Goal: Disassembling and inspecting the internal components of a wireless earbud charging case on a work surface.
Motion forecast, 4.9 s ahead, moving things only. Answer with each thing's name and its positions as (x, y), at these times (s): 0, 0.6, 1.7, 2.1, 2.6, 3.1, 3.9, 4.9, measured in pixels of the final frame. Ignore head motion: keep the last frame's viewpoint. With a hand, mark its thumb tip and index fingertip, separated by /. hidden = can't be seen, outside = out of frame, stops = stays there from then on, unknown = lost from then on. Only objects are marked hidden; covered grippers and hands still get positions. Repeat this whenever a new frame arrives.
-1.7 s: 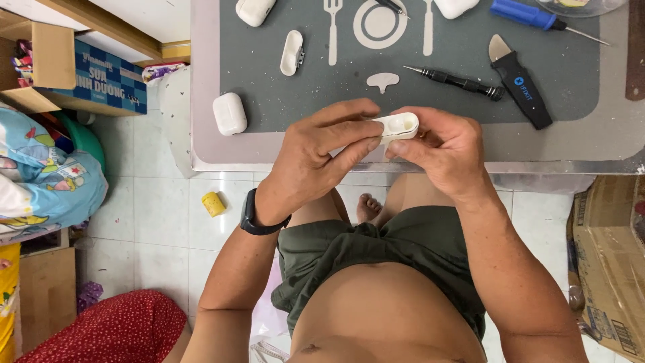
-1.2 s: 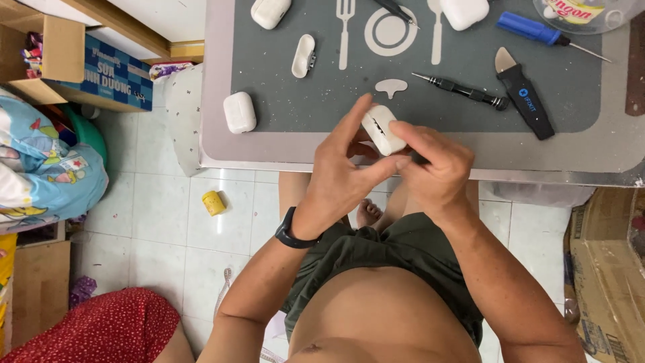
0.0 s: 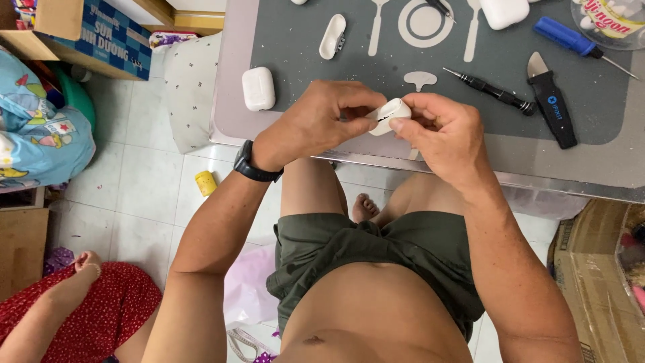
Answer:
white earbud case outer shell: (389, 119) (391, 120) (397, 119) (400, 115) stops
white earbud case lid: (332, 36) (332, 36) (332, 36) (332, 36) (352, 41) (395, 86) (395, 89) (391, 91)
earbud case inner assembly with circuitry: (385, 112) (387, 112) (393, 109) (393, 105) (398, 104) (404, 100) stops
left hand: (372, 124)/(392, 105) (378, 118)/(398, 97) (382, 110)/(401, 88) (318, 58)/(315, 37) (354, 64)/(358, 40) (395, 97)/(387, 78) (396, 99)/(388, 80) (392, 108)/(386, 78)
right hand: (396, 124)/(401, 106) (399, 116)/(399, 91) (406, 117)/(405, 94) (412, 115)/(409, 89) (414, 112)/(411, 86) (409, 106)/(415, 86) stops

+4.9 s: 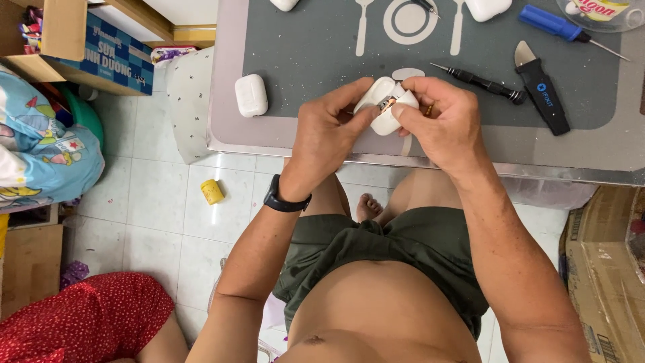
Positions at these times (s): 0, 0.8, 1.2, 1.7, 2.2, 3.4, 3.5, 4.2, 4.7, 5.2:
white earbud case lid: (375, 95) (373, 95) (342, 101) (333, 100) (335, 96) (356, 94) (364, 98) (377, 94) stops
left hand: (378, 111)/(370, 82) (371, 113)/(365, 81) (327, 106)/(344, 97) (342, 108)/(327, 66) (328, 112)/(339, 93) (371, 116)/(367, 84) (376, 116)/(371, 87) (383, 104)/(377, 85) (380, 108)/(376, 94) (384, 113)/(380, 105)

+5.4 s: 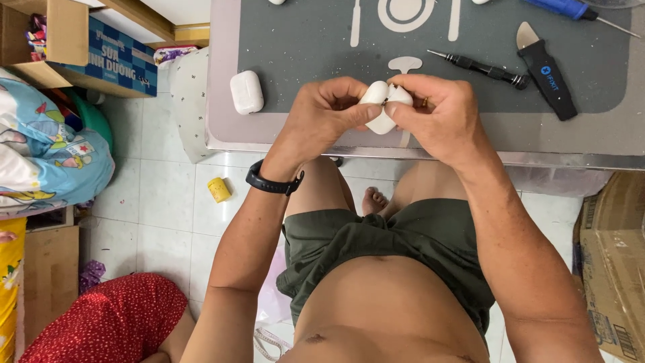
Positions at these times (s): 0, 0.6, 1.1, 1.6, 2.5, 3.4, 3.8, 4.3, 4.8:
white earbud case lid: (373, 96) (371, 92) (369, 93) (367, 100) (367, 103) (367, 103) (366, 106) (362, 111) (360, 110)
earbud case inner assembly with circuitry: (389, 98) (385, 101) (382, 103) (383, 104) (382, 108) (382, 111) (382, 113) stops
left hand: (380, 113)/(376, 104) (375, 112)/(370, 104) (377, 108)/(372, 102) (372, 110)/(367, 104) (367, 111)/(367, 105) (370, 111)/(369, 109) (370, 111)/(368, 109) (366, 119)/(363, 115) (360, 116)/(356, 115)
right hand: (392, 111)/(393, 86) (394, 110)/(393, 90) (396, 112)/(394, 95) (397, 112)/(395, 97) (398, 113)/(392, 93) (398, 119)/(392, 101) stops

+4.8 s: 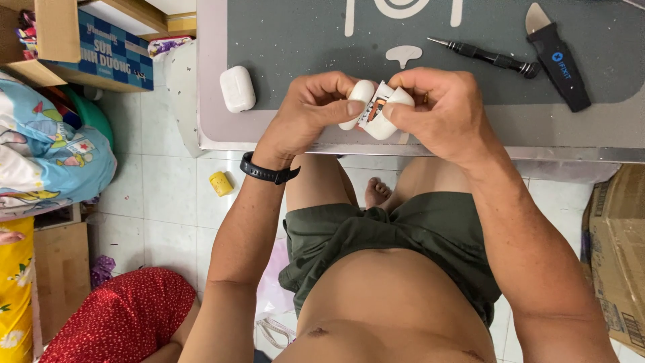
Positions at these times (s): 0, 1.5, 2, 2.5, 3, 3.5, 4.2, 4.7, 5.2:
white earbud case outer shell: (388, 119) (378, 119) (381, 120) (382, 120) (384, 123) (386, 126) (378, 124) (367, 114) (364, 107)
white earbud case lid: (357, 103) (351, 96) (358, 97) (361, 96) (358, 106) (358, 110) (353, 104) (347, 87) (347, 74)
earbud case inner assembly with circuitry: (376, 107) (375, 103) (375, 105) (378, 102) (375, 112) (375, 118) (372, 111) (369, 97) (364, 89)
left hand: (357, 109)/(352, 108) (349, 99)/(356, 94) (362, 107)/(361, 102) (365, 111)/(361, 108) (360, 117)/(358, 110) (358, 116)/(361, 111) (351, 108)/(359, 101) (348, 86)/(354, 86) (348, 74)/(355, 77)
right hand: (393, 112)/(390, 93) (393, 108)/(388, 86) (390, 109)/(386, 89) (392, 111)/(387, 90) (392, 116)/(387, 96) (395, 120)/(388, 105) (393, 119)/(386, 93) (388, 115)/(386, 62) (389, 106)/(384, 72)

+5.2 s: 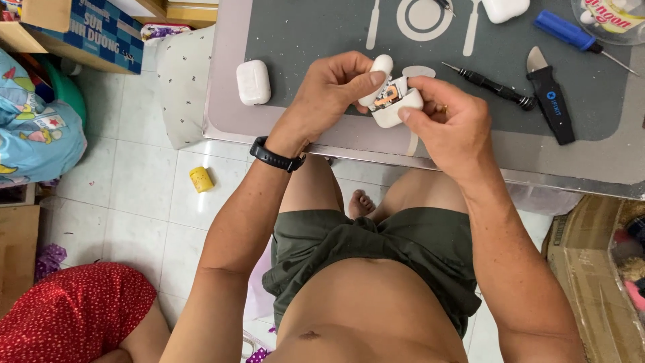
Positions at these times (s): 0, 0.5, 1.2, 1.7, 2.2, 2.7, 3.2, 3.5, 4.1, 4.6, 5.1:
white earbud case lid: (376, 79) (355, 72) (358, 88) (369, 83) (365, 79) (355, 76) (362, 78) (363, 73) (367, 81) (351, 83) (375, 94)
earbud case inner assembly with circuitry: (388, 96) (377, 77) (391, 94) (388, 88) (384, 83) (373, 82) (381, 85) (382, 81) (385, 90) (383, 94) (386, 103)
left hand: (377, 79)/(382, 83) (351, 66)/(361, 73) (357, 83)/(368, 83) (382, 99)/(374, 87) (371, 94)/(369, 80) (364, 93)/(362, 79) (369, 97)/(366, 84) (371, 96)/(368, 79) (381, 101)/(375, 86) (354, 82)/(360, 88) (371, 78)/(381, 94)
right hand: (408, 116)/(408, 83) (417, 97)/(416, 74) (404, 101)/(409, 64) (401, 88)/(400, 63) (396, 90)/(397, 53) (379, 104)/(380, 72) (395, 102)/(392, 91) (402, 96)/(400, 83) (396, 89)/(391, 67) (404, 91)/(394, 68) (400, 97)/(388, 75)

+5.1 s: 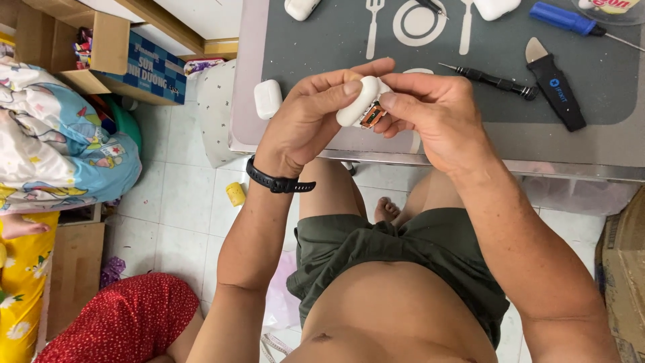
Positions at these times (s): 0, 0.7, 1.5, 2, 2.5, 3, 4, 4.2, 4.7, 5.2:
white earbud case lid: (358, 101) (354, 92) (350, 110) (350, 113) (352, 113) (351, 115) (358, 123) stops
earbud case inner assembly with circuitry: (375, 109) (372, 107) (370, 115) (370, 115) (372, 116) (374, 118) (377, 129) (378, 130) stops
left hand: (351, 87)/(364, 100) (358, 110)/(353, 74) (359, 114)/(354, 110) (363, 117)/(355, 114) (360, 111)/(356, 113) (362, 114)/(359, 115) (363, 125)/(363, 121) (364, 123)/(362, 122) (368, 124)/(363, 124) (374, 130)/(370, 119)
right hand: (386, 101)/(375, 83) (383, 104)/(379, 83) (379, 120)/(376, 87) (381, 113)/(375, 91) (374, 131)/(380, 88) (373, 137)/(378, 101) (387, 119)/(383, 108) (387, 119)/(383, 105) (380, 137)/(386, 103) (382, 135)/(386, 102)

